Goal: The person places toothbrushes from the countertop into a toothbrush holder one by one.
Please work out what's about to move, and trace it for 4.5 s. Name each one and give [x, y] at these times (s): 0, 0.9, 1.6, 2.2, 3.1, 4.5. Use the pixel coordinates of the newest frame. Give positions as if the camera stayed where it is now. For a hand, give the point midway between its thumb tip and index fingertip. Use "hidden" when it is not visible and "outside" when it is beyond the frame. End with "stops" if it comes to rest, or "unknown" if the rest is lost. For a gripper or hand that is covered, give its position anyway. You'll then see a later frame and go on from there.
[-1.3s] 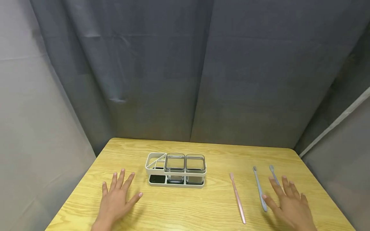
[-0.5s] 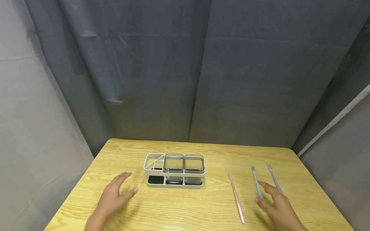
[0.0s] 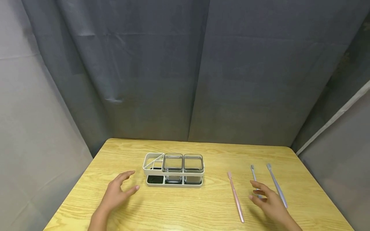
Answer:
left hand: [144, 177] [149, 170] [153, 166] [155, 162] stops
right hand: [253, 186] [245, 187] [240, 187] [241, 189] [237, 188] [233, 185]

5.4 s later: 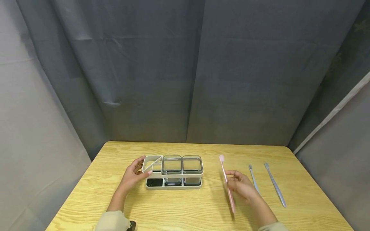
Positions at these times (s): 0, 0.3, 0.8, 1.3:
pink toothbrush: [227, 184] [224, 180] [222, 172] [215, 162]
right hand: [231, 178] [228, 175] [225, 167] [219, 159]

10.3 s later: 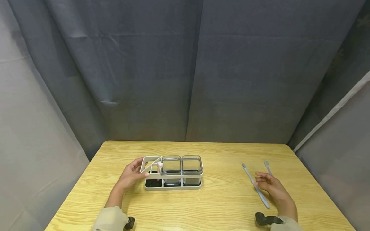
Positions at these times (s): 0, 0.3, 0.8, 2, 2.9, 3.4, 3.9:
light blue toothbrush: [255, 185] [255, 185] [255, 186] [248, 184] [241, 171] [231, 167] [220, 161]
right hand: [259, 176] [258, 178] [257, 178] [252, 176] [244, 166] [235, 161] [223, 157]

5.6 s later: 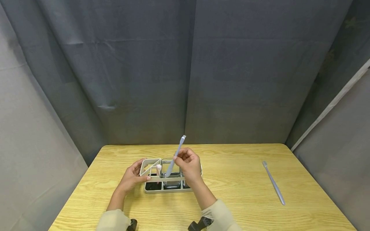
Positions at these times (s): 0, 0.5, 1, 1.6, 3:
light blue toothbrush: [175, 157] [169, 158] [163, 159] [159, 160] [157, 163]
right hand: [181, 155] [175, 156] [170, 158] [165, 159] [166, 163]

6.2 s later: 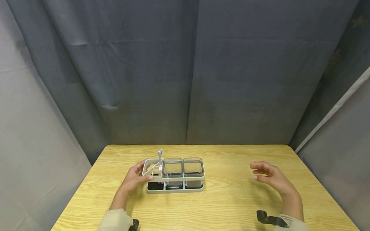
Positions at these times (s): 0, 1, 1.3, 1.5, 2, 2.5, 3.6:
lavender-gray toothbrush: hidden [277, 184] [277, 184] [277, 184] [277, 184] [276, 185] [263, 179]
right hand: [255, 169] [278, 174] [279, 173] [278, 174] [277, 176] [276, 179] [264, 172]

